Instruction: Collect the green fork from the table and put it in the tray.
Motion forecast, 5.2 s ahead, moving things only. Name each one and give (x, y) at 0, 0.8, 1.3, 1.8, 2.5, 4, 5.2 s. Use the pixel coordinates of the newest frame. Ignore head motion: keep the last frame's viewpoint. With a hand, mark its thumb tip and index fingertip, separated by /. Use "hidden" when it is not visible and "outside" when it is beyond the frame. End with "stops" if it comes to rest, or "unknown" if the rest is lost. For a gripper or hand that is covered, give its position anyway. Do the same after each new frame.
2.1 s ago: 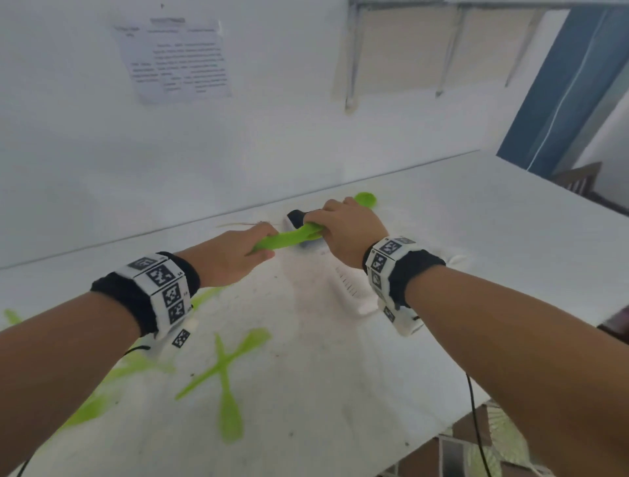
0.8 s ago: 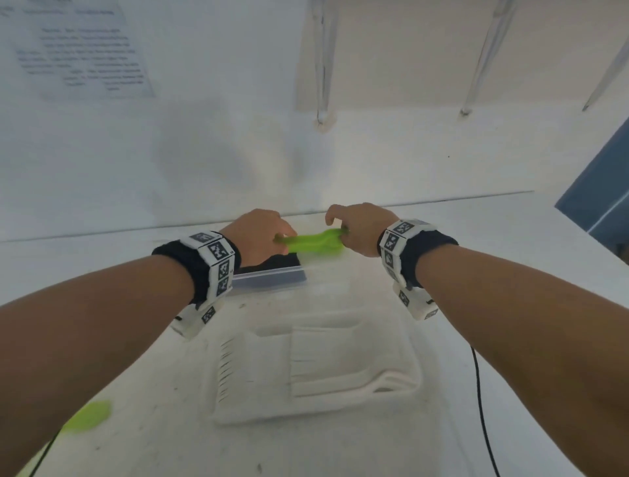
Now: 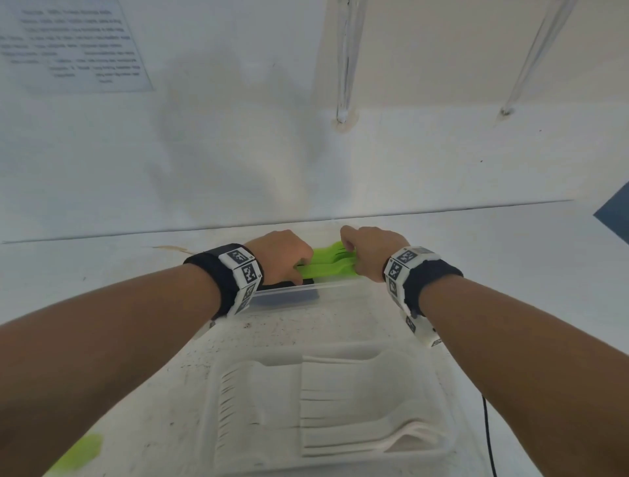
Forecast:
bunch of green forks: (325, 262) (324, 259) (309, 261) stops
bunch of green forks: hidden hidden hidden hidden hidden (63, 356) outside
left hand: (302, 281)/(297, 267) (298, 267)/(298, 261) (221, 251)/(202, 217) (8, 374)/(13, 356) outside outside outside
right hand: (365, 258)/(352, 249) (346, 249)/(351, 249) (231, 252)/(253, 219) (49, 356)/(77, 334) outside (84, 371)/(98, 359) outside

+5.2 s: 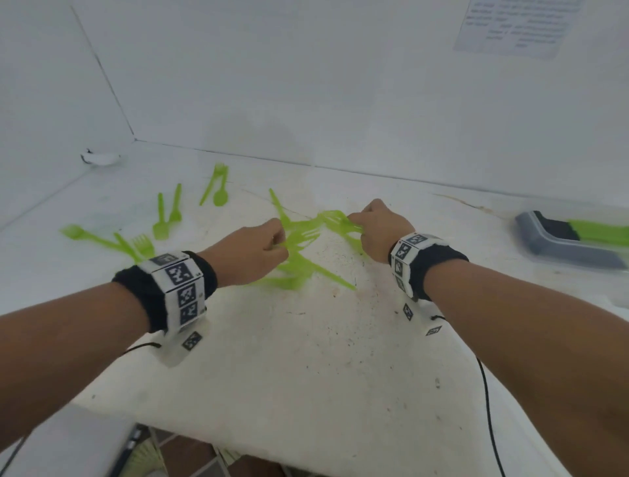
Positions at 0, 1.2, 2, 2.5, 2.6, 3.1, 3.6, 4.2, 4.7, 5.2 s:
bunch of green forks: (342, 226) (312, 246) (369, 214) (456, 244) (472, 249) (500, 257) (514, 252) (493, 254) (477, 255) (477, 256)
bunch of green forks: (297, 237) (284, 268) (305, 228) (424, 239) (431, 234) (472, 227) (488, 234) (476, 244) hidden hidden
left hand: (283, 249)/(276, 247) (270, 266)/(268, 264) (321, 232)/(323, 236) (443, 254)/(445, 255) (451, 247)/(448, 249) (485, 244)/(482, 244) (493, 246)/(508, 248) (487, 253)/(483, 265) (469, 239)/(479, 243) (485, 259)/(492, 248)
right hand: (372, 236)/(351, 223) (307, 261)/(324, 264) (359, 217)/(358, 220) (445, 235)/(436, 237) (469, 236)/(461, 235) (497, 236)/(487, 241) (507, 230)/(496, 229) (501, 229)/(490, 232) (481, 229)/(466, 232) (476, 225)/(460, 223)

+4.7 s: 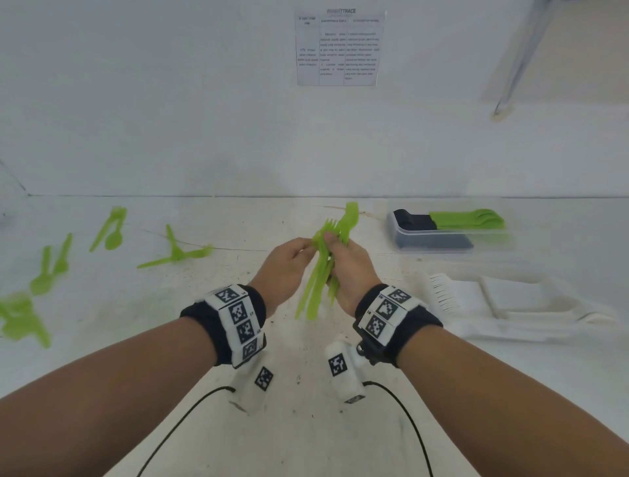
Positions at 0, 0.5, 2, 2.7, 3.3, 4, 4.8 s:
bunch of green forks: (325, 258) (318, 259) (288, 254) (287, 253) (287, 250) (302, 251) (291, 259)
left hand: (313, 245)/(325, 247) (320, 261)/(329, 250) (298, 249)/(303, 249) (306, 229)/(304, 240) (296, 215)/(295, 231) (306, 240)/(320, 238) (297, 269)/(295, 275)
right hand: (326, 234)/(316, 239) (316, 232)/(307, 232) (316, 255)/(305, 274) (298, 251)/(291, 266) (306, 244)/(291, 226) (301, 222)/(291, 234) (308, 261)/(296, 251)

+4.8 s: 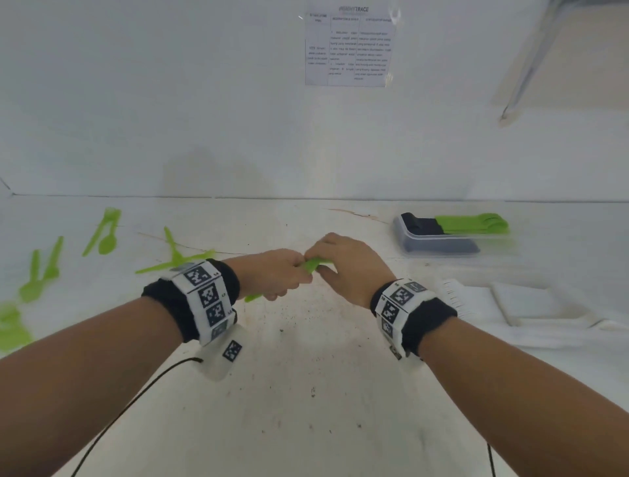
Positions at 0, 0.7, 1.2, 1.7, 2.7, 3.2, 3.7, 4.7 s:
bunch of green forks: (307, 267) (470, 236) (523, 208) (503, 216) (501, 217) (503, 216) (503, 216) hidden
left hand: (310, 277)/(307, 282) (446, 238)/(436, 243) (482, 210)/(479, 208) (472, 231)/(467, 227) (466, 234)/(462, 231) (463, 198)/(447, 192) (328, 215)/(305, 210) (88, 301)/(92, 299)
right hand: (320, 267)/(307, 257) (494, 240)/(475, 228) (535, 208)/(519, 205) (509, 234)/(499, 230) (514, 233)/(510, 227) (481, 190)/(483, 188) (341, 199)/(348, 200) (166, 271)/(164, 266)

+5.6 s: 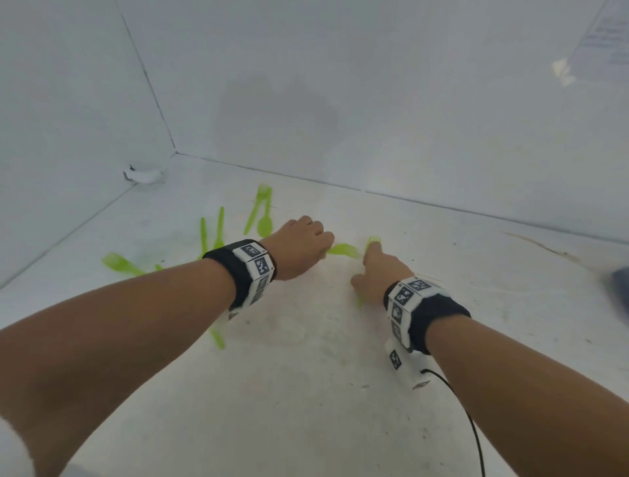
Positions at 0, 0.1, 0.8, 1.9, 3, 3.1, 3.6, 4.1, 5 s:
bunch of green forks: (341, 251) (313, 230) (215, 224) (211, 177) (155, 256) (159, 250) (147, 224) (177, 225) (219, 262)
bunch of green forks: (372, 244) (364, 238) (272, 212) (244, 216) (198, 231) (205, 225) (222, 233) (231, 223) (268, 212)
green plastic spoon: (265, 219) (265, 219) (258, 209) (288, 250) stops
left hand: (320, 248)/(318, 246) (297, 238)/(292, 240) (208, 226)/(194, 228) (214, 186)/(209, 194) (147, 267)/(133, 258) (152, 264)/(139, 257) (143, 231)/(142, 241) (172, 231)/(166, 237) (201, 242)/(232, 251)
right hand: (356, 277)/(369, 258) (349, 271)/(370, 242) (263, 231)/(277, 228) (248, 226)/(255, 236) (204, 243)/(218, 243) (209, 239)/(224, 240) (233, 239)/(248, 236) (255, 228)/(253, 226) (267, 216)/(264, 219)

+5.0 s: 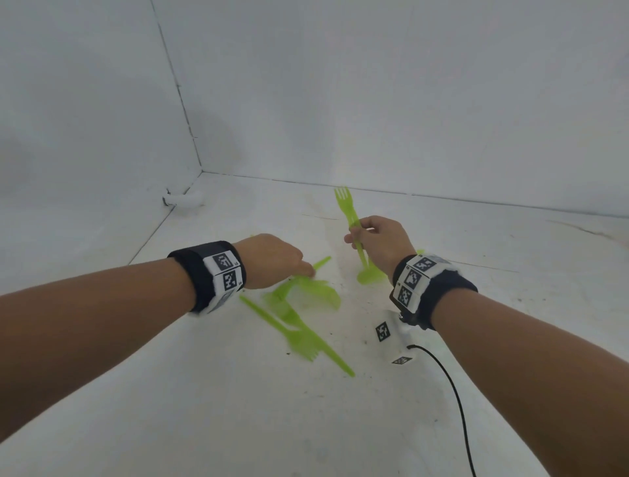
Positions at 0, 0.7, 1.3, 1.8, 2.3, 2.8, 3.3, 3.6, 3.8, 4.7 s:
bunch of green forks: (307, 283) (267, 241) (264, 203) (273, 193) (271, 223) (250, 311) (225, 286) (230, 294) (233, 276) (365, 223)
bunch of green forks: (354, 224) (324, 206) (295, 225) (319, 236) (308, 237) (303, 294) (286, 248) (300, 274) (303, 272) (435, 232)
left hand: (286, 264)/(316, 270) (251, 251)/(253, 243) (287, 218)/(284, 224) (289, 212)/(278, 215) (286, 234)/(283, 239) (240, 320)/(242, 311) (210, 299)/(205, 303) (217, 304)/(212, 305) (229, 292)/(219, 290) (386, 244)/(389, 251)
right hand: (353, 229)/(350, 232) (337, 205)/(333, 213) (294, 232)/(291, 243) (334, 232)/(331, 233) (310, 251)/(314, 261) (297, 315)/(312, 311) (299, 265)/(301, 257) (326, 289)/(315, 276) (317, 286)/(319, 284) (415, 238)/(408, 244)

